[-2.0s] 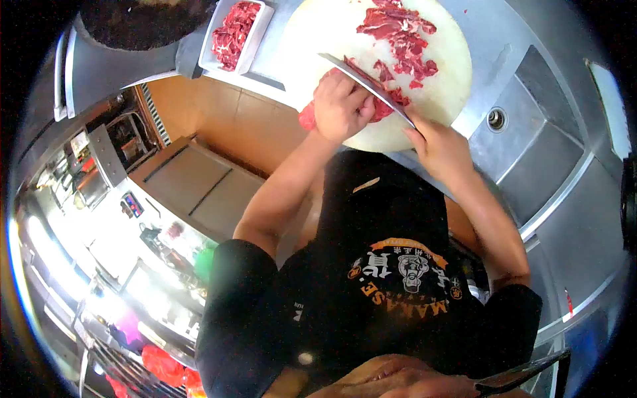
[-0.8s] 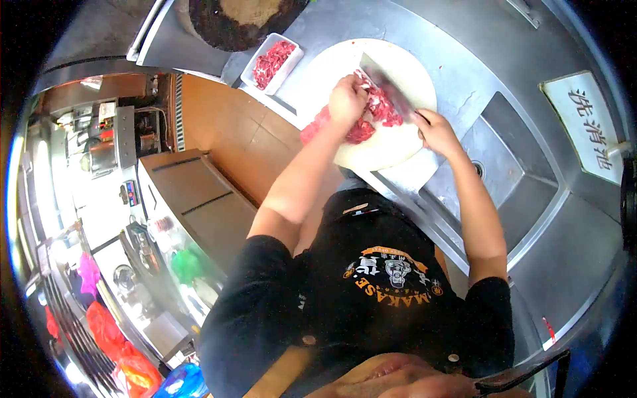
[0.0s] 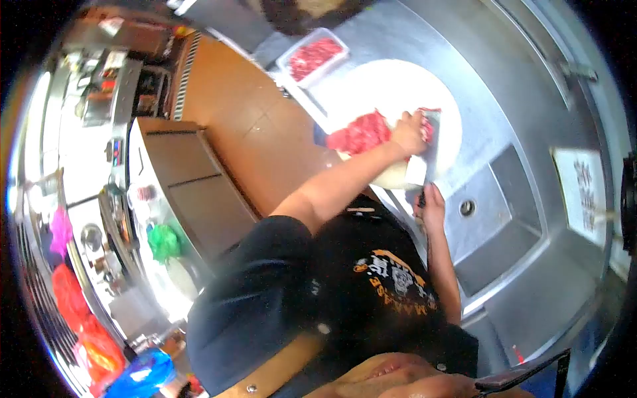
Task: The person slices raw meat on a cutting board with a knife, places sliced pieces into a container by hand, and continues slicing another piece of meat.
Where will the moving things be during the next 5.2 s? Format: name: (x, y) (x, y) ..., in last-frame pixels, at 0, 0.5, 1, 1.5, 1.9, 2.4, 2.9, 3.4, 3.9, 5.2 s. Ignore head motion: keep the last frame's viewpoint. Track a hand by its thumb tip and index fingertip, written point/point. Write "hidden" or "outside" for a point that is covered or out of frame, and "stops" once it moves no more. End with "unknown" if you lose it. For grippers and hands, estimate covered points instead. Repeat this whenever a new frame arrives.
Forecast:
steel cleaver with black handle: (426, 149) (333, 68) (449, 178) (452, 237) (439, 263) (474, 211) (432, 171) (450, 158) (386, 144) (389, 134)
large slab of raw beef: (360, 134) (360, 134) (360, 134) (360, 134) (360, 134) (368, 139) (375, 145) (383, 136) (374, 138) (376, 139)
bunch of thin beef slices: (424, 129) (331, 44) (315, 56) (315, 56) (315, 56) (315, 56) (315, 56) (315, 56) (315, 56) hidden
small strip of raw beef: (430, 109) (430, 109) (428, 109) (415, 165) (367, 67) hidden hidden hidden hidden hidden
left hand: (421, 146)/(419, 115) (326, 53)/(327, 29) (417, 107)/(418, 99) (414, 163)/(417, 155) (357, 69)/(360, 61) (373, 133)/(357, 123) (353, 150)/(364, 133) (377, 133)/(371, 119) (371, 127)/(371, 118) (377, 133)/(379, 128)
right hand: (428, 183)/(420, 193) (341, 103)/(339, 106) (433, 216)/(428, 219) (435, 265)/(430, 265) (438, 293)/(433, 288) (461, 235)/(458, 235) (413, 212)/(418, 203) (431, 200)/(439, 188) (377, 193)/(389, 180) (381, 172)/(389, 168)

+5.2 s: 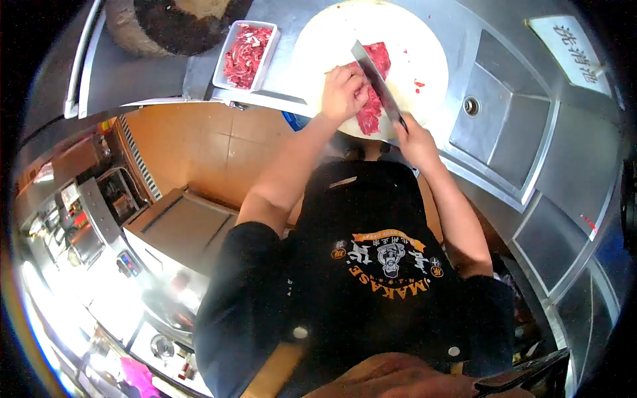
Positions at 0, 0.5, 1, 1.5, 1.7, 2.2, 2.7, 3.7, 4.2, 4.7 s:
steel cleaver with black handle: (377, 82) (397, 63) (403, 59) (398, 62) (387, 78) (368, 69) (334, 48) (341, 55) (378, 80) (337, 54)
large slab of raw beef: (368, 95) (362, 90) (380, 84) (366, 90) (358, 94) (354, 95) (346, 96) stops
small wedge of raw beef: (378, 58) (388, 36) stops
left hand: (365, 88)/(364, 82) (371, 93)/(346, 90) (360, 80)/(364, 68) (348, 96)/(339, 84) (370, 96)/(372, 86) (362, 94)/(366, 85) (369, 89)/(372, 81) (373, 86)/(377, 78) stops
right hand: (394, 124)/(397, 115) (416, 102)/(418, 89) (430, 94)/(429, 83) (428, 97)/(424, 85) (422, 117)/(417, 106) (407, 103)/(402, 97) (373, 68)/(368, 66) (383, 79)/(379, 75) (424, 114)/(417, 103) (378, 72)/(372, 70)

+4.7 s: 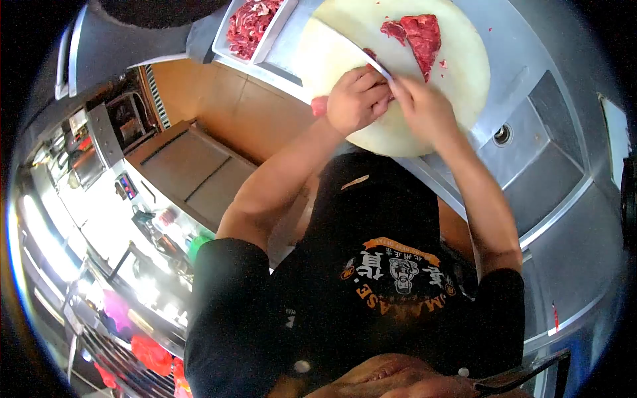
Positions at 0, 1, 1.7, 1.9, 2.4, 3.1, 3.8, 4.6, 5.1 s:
steel cleaver with black handle: (350, 48) (343, 46) (367, 71) (387, 84) (398, 105) (350, 25) (392, 99) (385, 96) (341, 47)
right hand: (395, 86)/(391, 78) (385, 75)/(383, 69) (412, 129)/(411, 113) (422, 135)/(421, 119) (434, 165)/(435, 146) (386, 55)/(384, 45) (427, 154)/(428, 134) (421, 154)/(423, 135) (380, 81)/(383, 80)

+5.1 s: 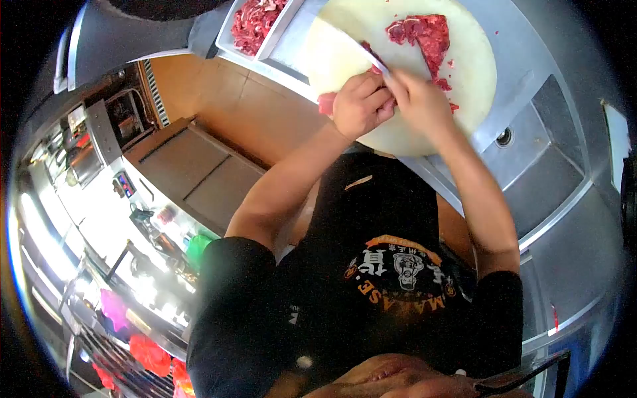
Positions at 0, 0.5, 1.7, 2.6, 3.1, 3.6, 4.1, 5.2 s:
steel cleaver with black handle: (350, 45) (402, 107) (366, 68) (414, 74) (425, 82) (397, 90) (359, 45) (351, 39)
large slab of raw beef: (356, 94) (359, 95) (355, 96) (367, 97) (384, 95) (368, 97) (363, 92) (362, 92)
bunch of thin beef slices: (404, 32) (404, 32) (404, 32) (418, 49) (428, 60) (419, 50) stops
left hand: (390, 101)/(395, 93) (388, 102)/(393, 92) (386, 100)/(388, 91) (364, 113)/(365, 90) (390, 114)/(392, 93) (396, 105)/(402, 95) stops
right hand: (390, 80)/(392, 79) (436, 167)/(437, 146) (411, 125)/(410, 107) (445, 128)/(444, 121) (453, 145)/(451, 129) (429, 149)/(428, 131) (402, 92)/(401, 84) (392, 78)/(394, 74)

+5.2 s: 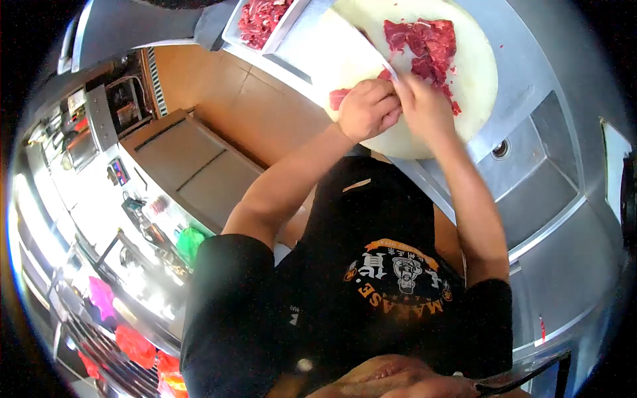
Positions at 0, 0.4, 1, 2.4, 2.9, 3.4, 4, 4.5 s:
steel cleaver with black handle: (358, 42) (400, 93) (402, 100) (389, 19) (392, 96) (367, 42) (388, 93) (356, 42)
right hand: (396, 83)/(398, 79) (435, 154)/(436, 133) (429, 153)/(430, 133) (409, 48)/(403, 43) (424, 150)/(425, 129) (398, 71)/(393, 69) (424, 148)/(423, 131) (391, 72)/(387, 63)

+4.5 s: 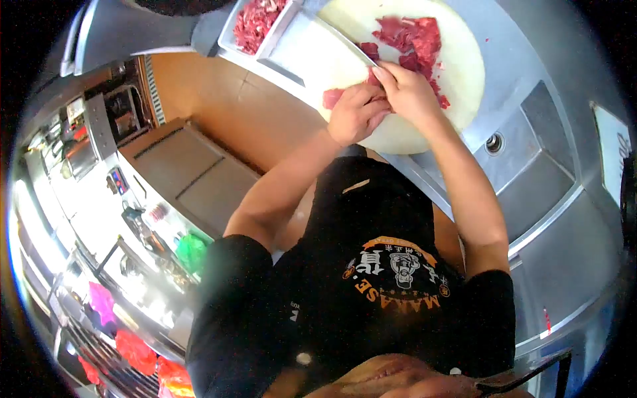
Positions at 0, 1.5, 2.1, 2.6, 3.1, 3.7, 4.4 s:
steel cleaver with black handle: (343, 43) (421, 131) (335, 77) (425, 118) (428, 87) (412, 106) (394, 81)
large slab of raw beef: (358, 95) (338, 108) (338, 108) (360, 107) (391, 110) (386, 97) (392, 92)
bunch of thin beef slices: (402, 46) (408, 67) (259, 19) stops
left hand: (383, 113)/(390, 106) (407, 98)/(387, 63) (236, 48)/(233, 37) (362, 106)/(344, 83) (390, 114)/(384, 97) (399, 106)/(402, 97) (399, 100)/(404, 94)
right hand: (378, 69)/(375, 62) (427, 181)/(419, 180) (362, 135)/(361, 140) (427, 180)/(433, 171) (446, 143)/(450, 131) (434, 163)/(438, 144) (431, 139)/(430, 125)

